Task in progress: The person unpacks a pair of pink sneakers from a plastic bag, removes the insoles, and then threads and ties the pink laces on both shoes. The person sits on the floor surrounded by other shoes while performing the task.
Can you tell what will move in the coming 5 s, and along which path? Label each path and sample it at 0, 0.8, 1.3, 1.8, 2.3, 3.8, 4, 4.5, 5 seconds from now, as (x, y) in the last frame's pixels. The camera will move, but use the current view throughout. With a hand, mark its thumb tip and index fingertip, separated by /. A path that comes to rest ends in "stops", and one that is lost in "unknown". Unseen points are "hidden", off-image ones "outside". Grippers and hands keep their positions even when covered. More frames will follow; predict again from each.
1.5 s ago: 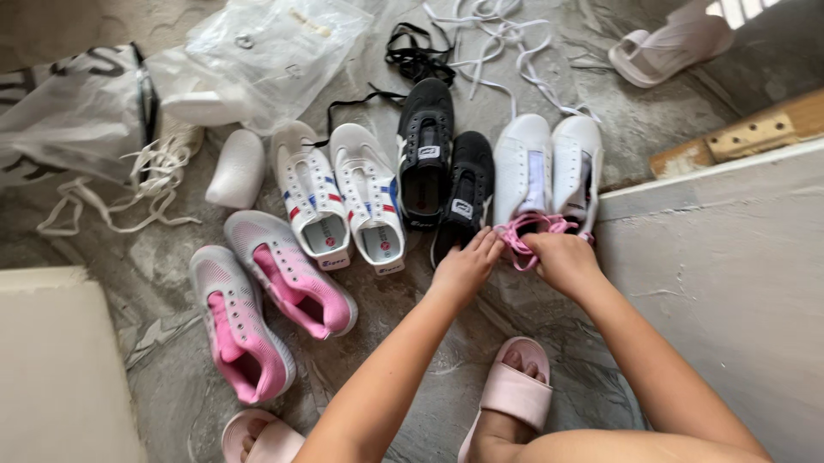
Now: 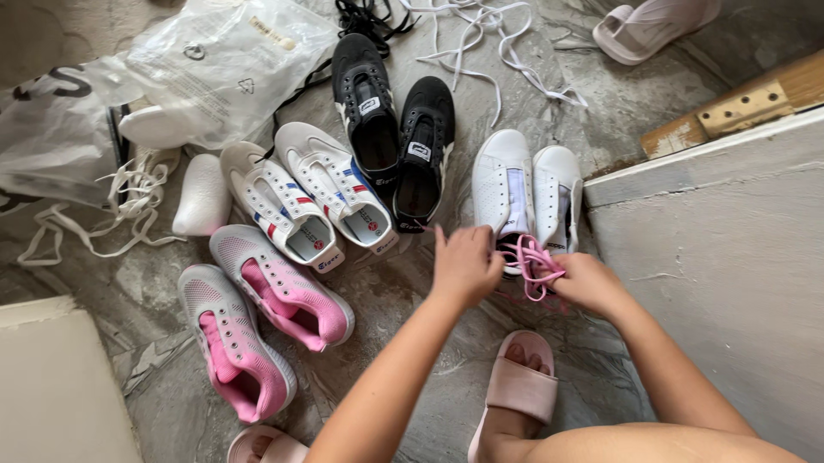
pink shoelaces: (534, 265) (531, 255) (519, 251) (519, 249) (521, 253) (587, 154) (556, 164) (518, 189) (516, 189)
plain white sneaker: (503, 195) (500, 195) (486, 190) (485, 191) (485, 191) (482, 197) stops
plain white sneaker: (558, 208) (557, 204) (541, 198) (539, 196) (538, 195) (534, 212) stops
left hand: (495, 254)/(485, 238) (499, 253)/(481, 245) (486, 251)/(469, 243) (485, 249)/(469, 242) (485, 250)/(471, 238) (459, 236)/(455, 247) (474, 235)/(467, 237) (487, 265)/(480, 264) (489, 268)/(482, 268)
right hand: (542, 278)/(541, 281) (521, 258)/(536, 258) (510, 254)/(528, 260) (509, 252)/(529, 259) (520, 256)/(534, 264) (593, 154)/(587, 145) (570, 159)/(565, 159) (543, 196)/(536, 180) (545, 196)/(536, 179)

